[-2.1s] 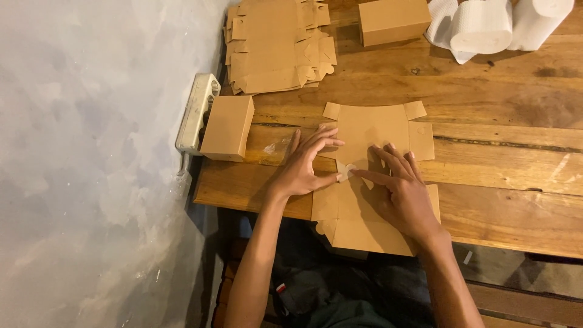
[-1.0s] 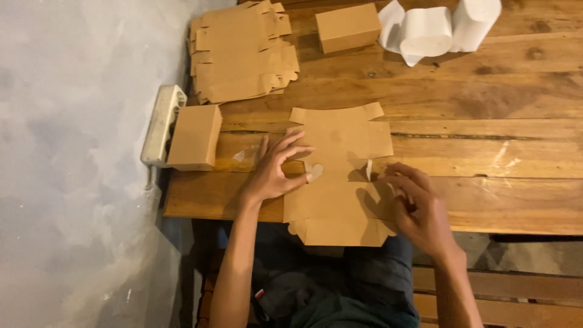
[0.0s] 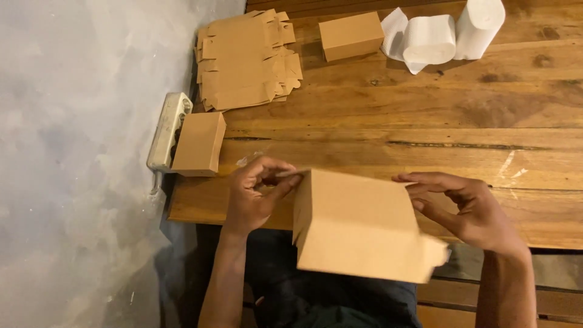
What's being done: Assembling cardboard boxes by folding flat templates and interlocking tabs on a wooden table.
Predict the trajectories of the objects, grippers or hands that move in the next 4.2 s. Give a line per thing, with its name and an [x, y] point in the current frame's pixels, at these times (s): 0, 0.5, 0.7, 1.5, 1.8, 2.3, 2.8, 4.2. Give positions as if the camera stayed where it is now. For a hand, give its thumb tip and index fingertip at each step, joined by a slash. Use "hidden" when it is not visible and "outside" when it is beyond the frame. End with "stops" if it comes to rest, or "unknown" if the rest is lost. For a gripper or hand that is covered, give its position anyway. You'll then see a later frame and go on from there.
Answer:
flat brown cardboard box template: [355, 214] [328, 184] [328, 186] [327, 181] [327, 177] [328, 182] stops
left hand: [297, 182]/[294, 172] [295, 175]/[293, 172] [311, 186]/[303, 177] [351, 137]/[339, 108] [339, 153]/[342, 111] [345, 158]/[345, 115] [345, 144]/[342, 109] [345, 142]/[341, 108]
right hand: [416, 205]/[402, 178] [371, 177]/[373, 173] [361, 183]/[362, 176] [357, 144]/[348, 131] [353, 155]/[349, 115] [348, 162]/[353, 106] [352, 141]/[359, 105] [356, 156]/[356, 146]

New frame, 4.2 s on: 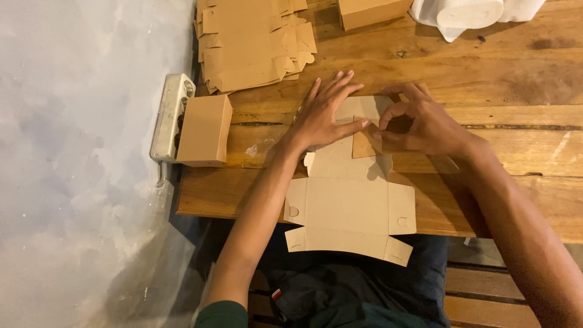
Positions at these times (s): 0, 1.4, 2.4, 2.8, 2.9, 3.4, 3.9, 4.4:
left hand: [368, 126]/[363, 86] [366, 147]/[364, 115] [367, 147]/[366, 115] [366, 147]/[365, 115] [367, 147]/[366, 114] [367, 144]/[365, 115] [305, 118]/[299, 108] [303, 137]/[294, 115]
right hand: [381, 141]/[381, 130] [378, 147]/[380, 102] [379, 133]/[387, 88] [379, 146]/[389, 91] [376, 138]/[388, 87] [377, 127]/[388, 82] [381, 146]/[371, 107] [375, 119]/[370, 98]

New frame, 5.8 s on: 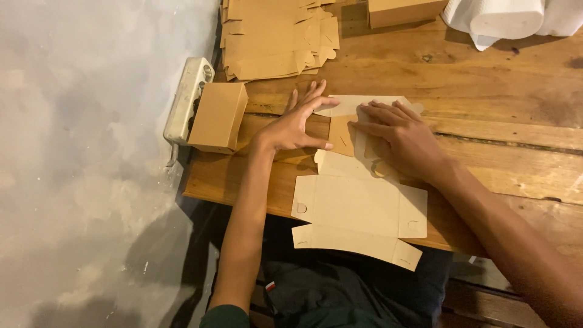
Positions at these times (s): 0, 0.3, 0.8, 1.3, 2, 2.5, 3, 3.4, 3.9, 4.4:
flat brown cardboard box template: [359, 171] [358, 172] [359, 171] [359, 171] [358, 171] [359, 171] [359, 172] [359, 172] [358, 176] [368, 163]
left hand: [334, 152]/[339, 104] [336, 133]/[337, 98] [337, 131]/[338, 96] [336, 143]/[335, 97] [336, 128]/[336, 94] [333, 151]/[334, 99] [333, 121]/[331, 91] [332, 140]/[328, 93] [330, 128]/[320, 124] [340, 128]/[339, 126]
right hand: [377, 134]/[354, 125] [376, 135]/[357, 127] [376, 135]/[355, 125] [376, 134]/[357, 126] [378, 136]/[358, 126] [379, 135]/[358, 126] [379, 134]/[358, 127] [387, 132]/[363, 126] [420, 118]/[403, 113] [427, 130]/[435, 136]

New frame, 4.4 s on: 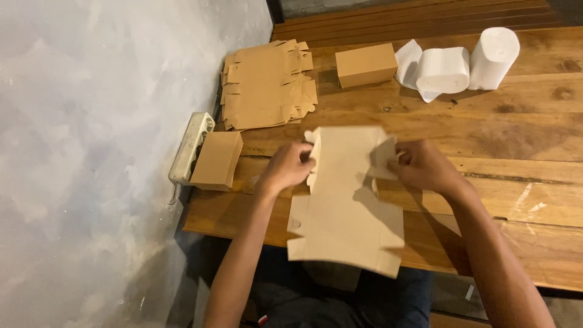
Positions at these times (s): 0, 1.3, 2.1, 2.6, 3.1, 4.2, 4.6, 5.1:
flat brown cardboard box template: [345, 194] [347, 170] [343, 172] stops
left hand: [320, 165]/[319, 165] [318, 176]/[313, 152] [336, 175]/[320, 143] [341, 181]/[334, 151] [360, 193]/[353, 159] [358, 213]/[361, 179] stops
right hand: [390, 165]/[397, 169] [410, 197]/[391, 187] [358, 167]/[360, 160] [380, 181]/[385, 161] [370, 193]/[377, 163] [369, 185]/[380, 140] [371, 205]/[371, 150] [368, 192]/[377, 142]

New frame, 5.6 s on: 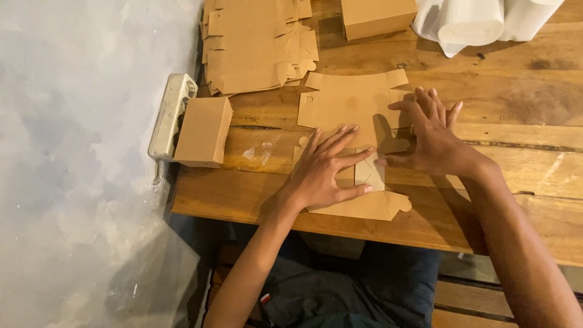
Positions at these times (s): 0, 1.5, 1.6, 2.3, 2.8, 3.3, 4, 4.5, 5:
left hand: [370, 190]/[374, 150] [371, 190]/[373, 151] [371, 190]/[373, 150] [370, 191]/[374, 151] [372, 191]/[374, 152] [370, 190]/[374, 151] [370, 191]/[373, 152] [317, 167]/[305, 131] [307, 172]/[292, 149]
right hand: [382, 166]/[389, 110] [377, 190]/[379, 117] [376, 190]/[379, 118] [382, 167]/[391, 112] [376, 194]/[374, 126] [386, 156]/[392, 109] [376, 193]/[371, 126] [379, 182]/[370, 134] [371, 160]/[340, 134]

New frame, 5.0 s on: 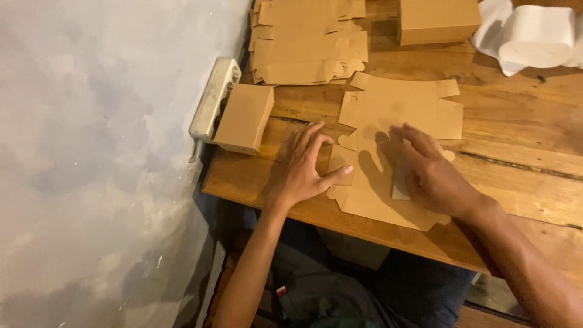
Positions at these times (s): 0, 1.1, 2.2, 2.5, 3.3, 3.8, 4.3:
left hand: [349, 171]/[334, 147] [348, 143]/[362, 139] [362, 194]/[372, 137] [363, 176]/[369, 133] [363, 178]/[369, 136] [361, 184]/[369, 137] [362, 159]/[362, 133]
right hand: [413, 169]/[387, 138] [415, 175]/[379, 138] [406, 174]/[378, 175] stops

